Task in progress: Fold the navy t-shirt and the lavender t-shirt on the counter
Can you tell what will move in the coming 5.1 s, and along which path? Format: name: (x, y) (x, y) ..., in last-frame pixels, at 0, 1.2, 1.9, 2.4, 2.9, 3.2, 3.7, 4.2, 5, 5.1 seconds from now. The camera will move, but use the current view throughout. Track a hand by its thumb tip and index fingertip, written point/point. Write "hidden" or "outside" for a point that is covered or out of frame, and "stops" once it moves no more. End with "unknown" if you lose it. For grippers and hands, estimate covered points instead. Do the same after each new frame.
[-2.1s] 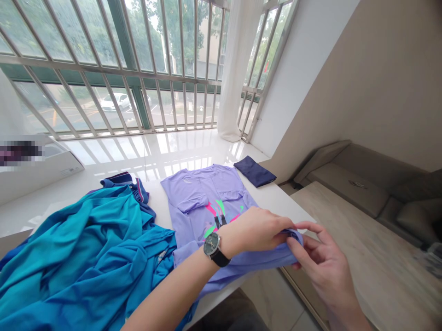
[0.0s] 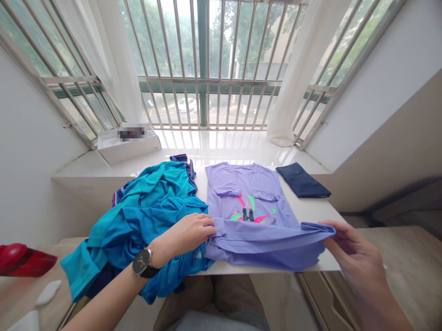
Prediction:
left hand: (211, 234)/(217, 235) (214, 200)/(215, 192) (295, 192)/(289, 195) (284, 190)/(282, 192) (287, 195)/(288, 193) (285, 196)/(282, 196) (281, 207)/(282, 204) (277, 207)/(277, 204) (281, 208)/(285, 207) (283, 207)/(289, 205)
right hand: (317, 233)/(318, 224) (287, 200)/(283, 204) (293, 202)/(286, 206) (306, 234)/(302, 243) (312, 240)/(309, 250) (310, 241)/(310, 240) (304, 209)/(301, 206) (288, 197)/(284, 197) (285, 209)/(280, 200) (284, 209)/(281, 201)

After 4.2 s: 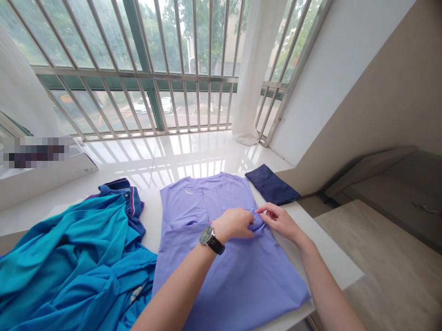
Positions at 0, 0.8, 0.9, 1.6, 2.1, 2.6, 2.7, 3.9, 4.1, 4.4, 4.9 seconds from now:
left hand: (252, 234)/(252, 227) (257, 238)/(261, 234) (258, 237)/(265, 232) (257, 225)/(257, 219) (262, 226)/(262, 218) (258, 225)/(260, 221) (252, 217)/(257, 217) (261, 214)/(250, 222) (263, 223)/(254, 225) (266, 221)/(268, 219) (266, 235)/(245, 226)
right hand: (262, 215)/(258, 215) (261, 236)/(254, 222) (260, 236)/(255, 224) (262, 221)/(262, 214) (259, 224)/(256, 225) (256, 229)/(258, 235) (255, 230)/(265, 240) (267, 214)/(262, 213) (269, 216)/(267, 217) (284, 253)/(284, 249) (299, 274)/(296, 282)

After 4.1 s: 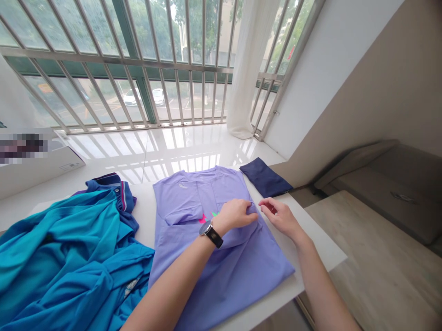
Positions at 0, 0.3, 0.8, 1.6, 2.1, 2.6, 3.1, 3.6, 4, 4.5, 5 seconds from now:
left hand: (256, 214)/(248, 217) (259, 213)/(261, 211) (260, 226)/(240, 219) (262, 205)/(251, 211) (254, 207)/(249, 207) (255, 207)/(253, 196) (167, 219)/(169, 219) (166, 240)/(166, 234) (154, 237)/(155, 233) (157, 240)/(159, 235) (161, 237)/(157, 238)
right hand: (262, 208)/(260, 209) (277, 242)/(276, 238) (289, 261)/(287, 268) (291, 267)/(297, 283) (287, 259)/(295, 276) (289, 265)/(291, 270) (238, 226)/(247, 206) (238, 214)/(248, 200) (244, 214)/(250, 201) (248, 210)/(255, 200) (250, 205)/(254, 208)

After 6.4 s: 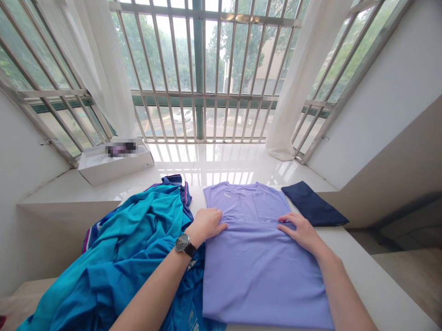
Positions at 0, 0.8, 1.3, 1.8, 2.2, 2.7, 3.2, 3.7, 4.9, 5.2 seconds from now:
left hand: (228, 225)/(219, 222) (220, 219)/(212, 220) (216, 223)/(209, 224) (211, 224)/(208, 222) (214, 228)/(204, 230) (222, 218)/(219, 218) (232, 229)/(227, 225) (234, 230)/(228, 226) (224, 215)/(227, 210) (243, 241)/(240, 218)
right hand: (278, 224)/(279, 223) (291, 221)/(296, 219) (296, 223)/(301, 228) (293, 223)/(297, 228) (291, 222)/(295, 228) (277, 210)/(278, 212) (264, 216)/(268, 220) (264, 219)/(268, 221) (266, 215)/(264, 215) (265, 214)/(262, 214)

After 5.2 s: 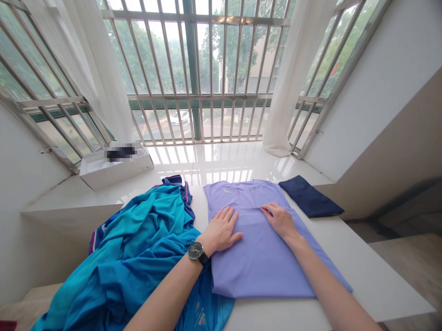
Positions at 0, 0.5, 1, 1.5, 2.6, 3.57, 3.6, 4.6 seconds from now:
left hand: (244, 235)/(239, 214) (243, 235)/(238, 213) (243, 236)/(238, 213) (250, 247)/(250, 223) (259, 272)/(258, 232) (259, 255)/(253, 230) (259, 254)/(253, 231) (255, 248)/(253, 223)
right hand: (264, 209)/(261, 209) (292, 208)/(290, 209) (291, 208)/(290, 210) (269, 218)/(273, 215) (263, 247)/(254, 230) (266, 252)/(260, 230) (266, 252)/(260, 230) unknown

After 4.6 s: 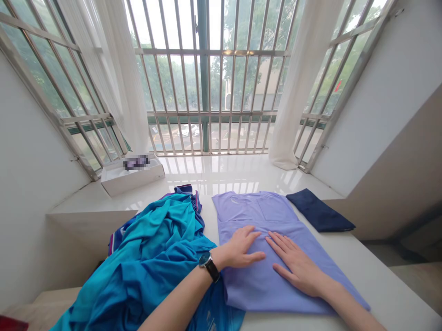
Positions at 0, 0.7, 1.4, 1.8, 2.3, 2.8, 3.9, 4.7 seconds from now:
lavender t-shirt: (269, 248) (275, 252) stops
left hand: (265, 258)/(262, 233) outside/(221, 324) (239, 301)/(240, 308) (232, 295)/(230, 283) (228, 295)/(230, 293) (243, 292)/(234, 259) (244, 292)/(231, 259) (248, 290)/(232, 256)

